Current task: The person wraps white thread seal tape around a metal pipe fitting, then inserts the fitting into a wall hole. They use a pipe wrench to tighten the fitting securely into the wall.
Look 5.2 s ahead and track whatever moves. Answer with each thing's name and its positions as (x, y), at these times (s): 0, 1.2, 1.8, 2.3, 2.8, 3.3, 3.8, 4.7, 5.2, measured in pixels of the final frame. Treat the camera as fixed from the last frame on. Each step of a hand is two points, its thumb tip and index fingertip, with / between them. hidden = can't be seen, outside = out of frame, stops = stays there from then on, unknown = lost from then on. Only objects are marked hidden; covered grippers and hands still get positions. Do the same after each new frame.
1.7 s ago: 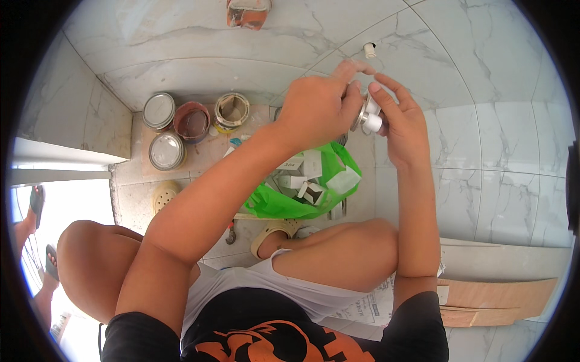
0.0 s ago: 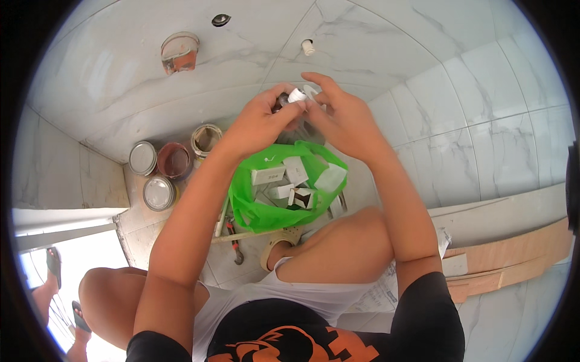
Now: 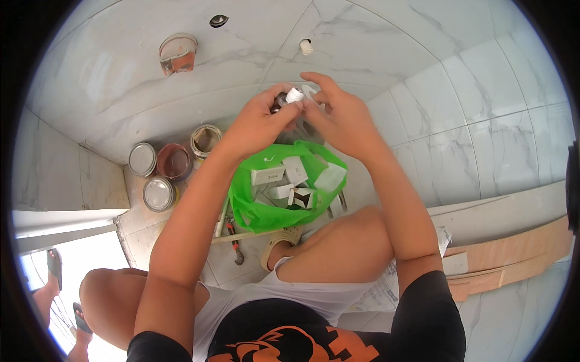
chrome angle valve with red handle: (285, 101) (258, 94) (309, 98) (303, 105) (306, 106) (309, 106) (308, 110) (317, 99) (319, 104)
roll of white thread seal tape: (309, 93) (261, 192) stops
left hand: (299, 105)/(302, 99) (245, 72)/(261, 72) (282, 101)/(279, 84) (287, 108)/(287, 99) (287, 114)/(287, 101) (291, 115)/(293, 103) (289, 117)/(288, 106) (287, 102)/(296, 82) (280, 91)/(292, 88)
right hand: (307, 110)/(309, 80) (289, 147)/(286, 141) (316, 111)/(311, 92) (315, 117)/(306, 96) (318, 119)/(310, 96) (321, 119)/(314, 95) (319, 122)/(310, 100) (327, 116)/(319, 92) (327, 120)/(318, 96)

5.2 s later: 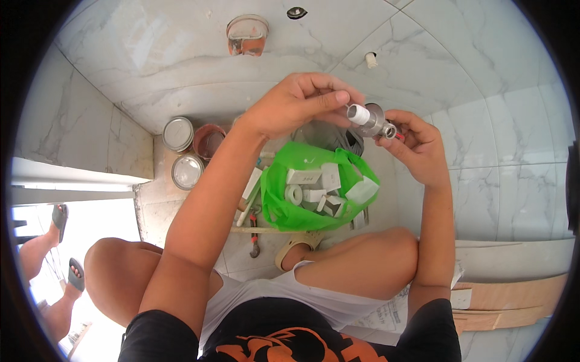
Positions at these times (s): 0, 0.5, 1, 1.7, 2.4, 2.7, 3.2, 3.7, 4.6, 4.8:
chrome angle valve with red handle: (381, 125) (371, 130) (367, 129) (369, 133) (368, 137) (370, 139) (365, 141) (360, 144) (359, 152) (360, 151)
left hand: (349, 104)/(358, 103) (349, 131)/(356, 119) (345, 133)/(348, 123) (313, 49)/(287, 17) (309, 36)/(287, 23) (312, 44)/(286, 18) (317, 52)/(296, 34) (313, 47)/(284, 15) (319, 47)/(293, 19) (319, 47)/(294, 20)
right hand: (384, 142)/(379, 116) (378, 143)/(373, 120) (374, 146)/(368, 125) (378, 148)/(373, 127) (376, 152)/(372, 131) (377, 152)/(373, 132) (375, 153)/(372, 134) (373, 156)/(369, 137) (370, 164)/(365, 142) (371, 163)/(366, 143)

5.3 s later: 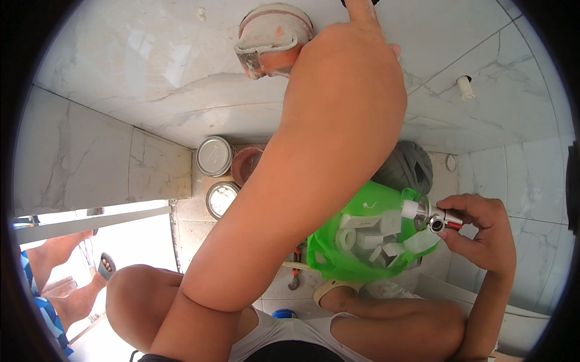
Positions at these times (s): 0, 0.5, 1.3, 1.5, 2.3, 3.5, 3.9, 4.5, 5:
chrome angle valve with red handle: (433, 217) (437, 219) (433, 223) (432, 221) (429, 218) (443, 208) (417, 84) (410, 85) (389, 51)
left hand: (391, 62)/(347, 15) (368, 74)/(352, 68) (425, 50)/(367, 27) (413, 56)/(382, 40) (378, 87)/(364, 114) (418, 61)/(360, 20) (357, 43)/(384, 73) (341, 34)/(396, 49) (353, 56)/(372, 65)
right hand: (443, 234)/(443, 206) (448, 237)/(448, 210) (443, 239)/(444, 211) (443, 238)/(444, 209) (440, 237)/(442, 209) (452, 230)/(455, 197) (432, 110)/(422, 93) (403, 107)/(415, 88) (372, 50)/(402, 29)

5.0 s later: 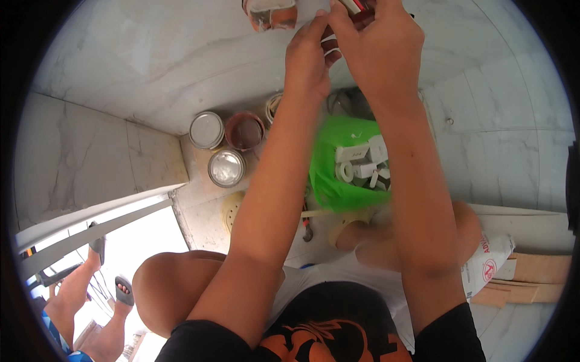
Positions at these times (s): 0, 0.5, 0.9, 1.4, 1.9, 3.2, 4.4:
chrome angle valve with red handle: (349, 5) outside outside outside outside outside outside
left hand: (319, 14)/(334, 19) outside/(335, 0) outside outside outside (315, 1)/outside (321, 13)/(344, 0)
right hand: (338, 5)/outside (326, 5)/outside outside outside/(349, 3) (330, 3)/outside outside outside

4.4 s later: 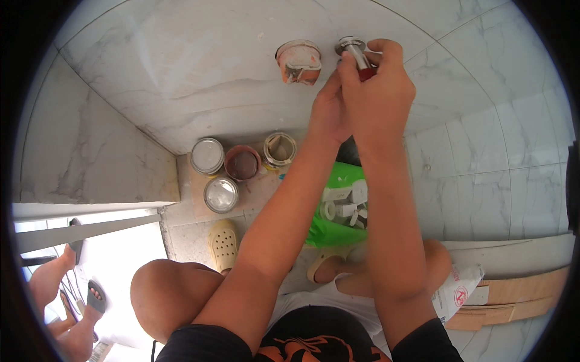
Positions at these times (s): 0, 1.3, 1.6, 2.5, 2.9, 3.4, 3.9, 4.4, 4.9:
chrome angle valve with red handle: (358, 58) (347, 57) (356, 63) (352, 57) (352, 57) (352, 56) (347, 49) (342, 49) (346, 46)
left hand: (334, 69)/(355, 62) (335, 59)/(350, 59) (330, 64)/(346, 64) (324, 75)/(340, 73) (327, 80)/(341, 74) (329, 77)/(343, 82) (334, 84)/(345, 85) (328, 82)/(340, 85) (335, 83)/(347, 85)
right hand: (346, 56)/(369, 48) (353, 44)/(373, 54) (375, 42)/(362, 55) (360, 46)/(375, 49) (329, 59)/(353, 28) (363, 47)/(373, 53) (345, 62)/(367, 43) (348, 46)/(380, 37) (335, 48)/(361, 35)

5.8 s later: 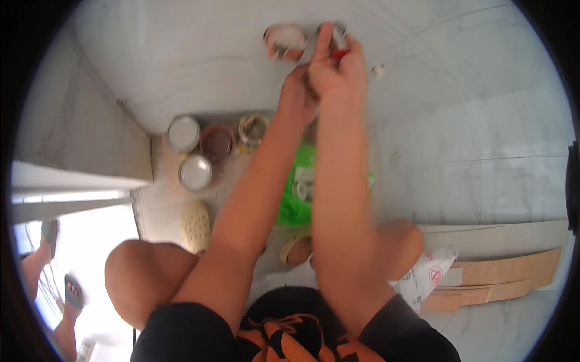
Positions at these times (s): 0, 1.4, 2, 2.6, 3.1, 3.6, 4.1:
wrench with red and black handle: hidden (341, 132) (382, 104) (358, 34) (347, 20) (365, 9) (330, 27)
left hand: (308, 62)/(324, 64) (324, 104)/(320, 124) (369, 105)/(367, 98) (329, 40)/(332, 23) (322, 34)/(328, 22) (325, 25)/(327, 20) (314, 32)/(311, 25)
right hand: (354, 37)/(335, 30) (375, 123)/(377, 121) (418, 97)/(427, 91) (387, 47)/(384, 37) outside outside outside

